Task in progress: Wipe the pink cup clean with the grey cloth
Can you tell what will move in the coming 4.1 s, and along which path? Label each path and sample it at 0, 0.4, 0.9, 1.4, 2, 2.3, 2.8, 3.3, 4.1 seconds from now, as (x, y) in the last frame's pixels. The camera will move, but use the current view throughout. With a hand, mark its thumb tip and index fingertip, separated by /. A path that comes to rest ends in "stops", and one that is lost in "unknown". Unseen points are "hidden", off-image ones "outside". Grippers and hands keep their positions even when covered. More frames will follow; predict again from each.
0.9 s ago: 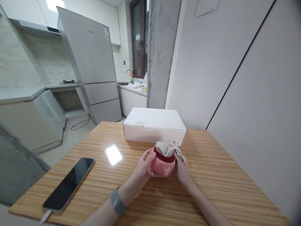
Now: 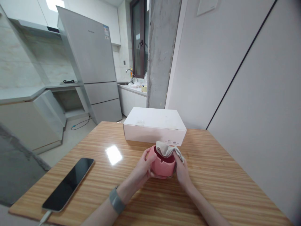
left hand: (156, 154)/(156, 148) (155, 152)/(164, 153) (157, 154)/(151, 148) (154, 152)/(160, 148) (158, 156)/(152, 148) (158, 156)/(154, 146) (155, 152)/(159, 149) (158, 154)/(155, 147) (154, 152)/(153, 147)

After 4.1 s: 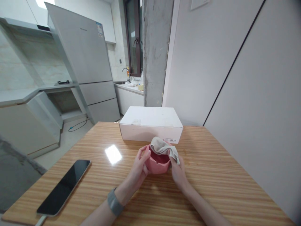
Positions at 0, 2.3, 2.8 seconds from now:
pink cup: (158, 161) (157, 153) (158, 153)
grey cloth: (165, 149) (172, 152) (172, 154)
right hand: (167, 151)/(165, 147) (173, 147)/(166, 146) (173, 147)/(163, 145)

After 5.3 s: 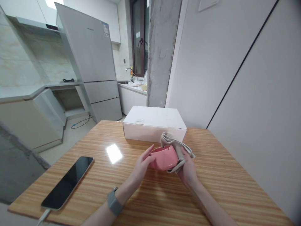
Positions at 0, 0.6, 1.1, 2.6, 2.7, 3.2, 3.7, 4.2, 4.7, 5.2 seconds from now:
pink cup: (164, 158) (158, 158) (159, 158) (159, 156) (160, 157) (160, 156) (158, 153) (156, 155) (159, 157) (159, 156)
grey cloth: (178, 151) (172, 158) (174, 155) (174, 156) (175, 156) (175, 154) stops
left hand: (156, 155)/(153, 145) (151, 149)/(150, 143) (150, 150)/(150, 143) (152, 151)/(153, 144) (153, 152)/(153, 143) (153, 151)/(150, 142) (150, 148)/(156, 145) (153, 152)/(147, 140) (152, 152)/(154, 143) (151, 149)/(150, 143)
right hand: (180, 147)/(173, 145) (170, 152)/(165, 149) (175, 150)/(170, 149) (176, 147)/(166, 144) (176, 148)/(166, 145) (176, 150)/(169, 147) (176, 147)/(165, 146) (175, 150)/(167, 147) (177, 147)/(167, 144) (174, 150)/(169, 148)

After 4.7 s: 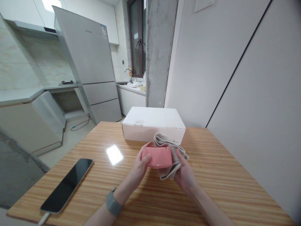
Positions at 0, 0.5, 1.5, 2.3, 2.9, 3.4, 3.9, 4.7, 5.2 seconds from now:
left hand: (151, 152)/(152, 143) (149, 149)/(149, 144) (151, 151)/(147, 143) (155, 157)/(152, 147) (153, 154)/(156, 146) (159, 161)/(148, 142) (158, 159)/(152, 143) (154, 155)/(150, 142) (157, 162)/(153, 142)
right hand: (175, 147)/(166, 144) (172, 150)/(168, 148) (173, 151)/(167, 148) (171, 155)/(167, 152) (178, 146)/(167, 144) (170, 159)/(168, 159) (176, 147)/(169, 144) (175, 149)/(169, 146) (175, 147)/(164, 145)

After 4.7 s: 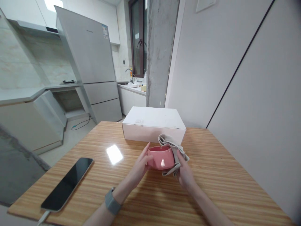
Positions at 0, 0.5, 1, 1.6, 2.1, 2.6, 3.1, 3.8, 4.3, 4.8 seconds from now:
left hand: (154, 155)/(150, 142) (157, 162)/(153, 142) (154, 153)/(154, 145) (155, 156)/(149, 142) (153, 152)/(152, 145) (158, 159)/(153, 144) (155, 154)/(152, 145) (158, 159)/(150, 142) (159, 161)/(153, 144) (155, 154)/(152, 146)
right hand: (175, 149)/(169, 147) (175, 148)/(164, 145) (180, 149)/(172, 145) (175, 151)/(167, 148) (177, 148)/(170, 147) (176, 150)/(168, 150) (178, 150)/(173, 147) (168, 159)/(168, 156) (179, 148)/(171, 146) (172, 158)/(167, 154)

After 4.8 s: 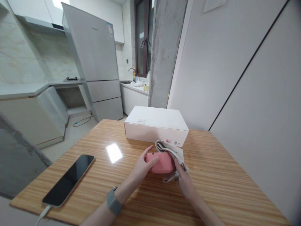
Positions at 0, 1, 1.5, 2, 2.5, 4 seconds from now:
pink cup: (160, 162) (159, 161) (163, 170) (160, 165) (148, 153) (153, 155)
grey cloth: (174, 157) (175, 158) (175, 159) (174, 158) (159, 164) (164, 158)
left hand: (157, 155)/(153, 146) (150, 148)/(160, 153) (159, 158)/(166, 160) (158, 156)/(160, 150) (141, 144)/(157, 147) (148, 148)/(157, 146)

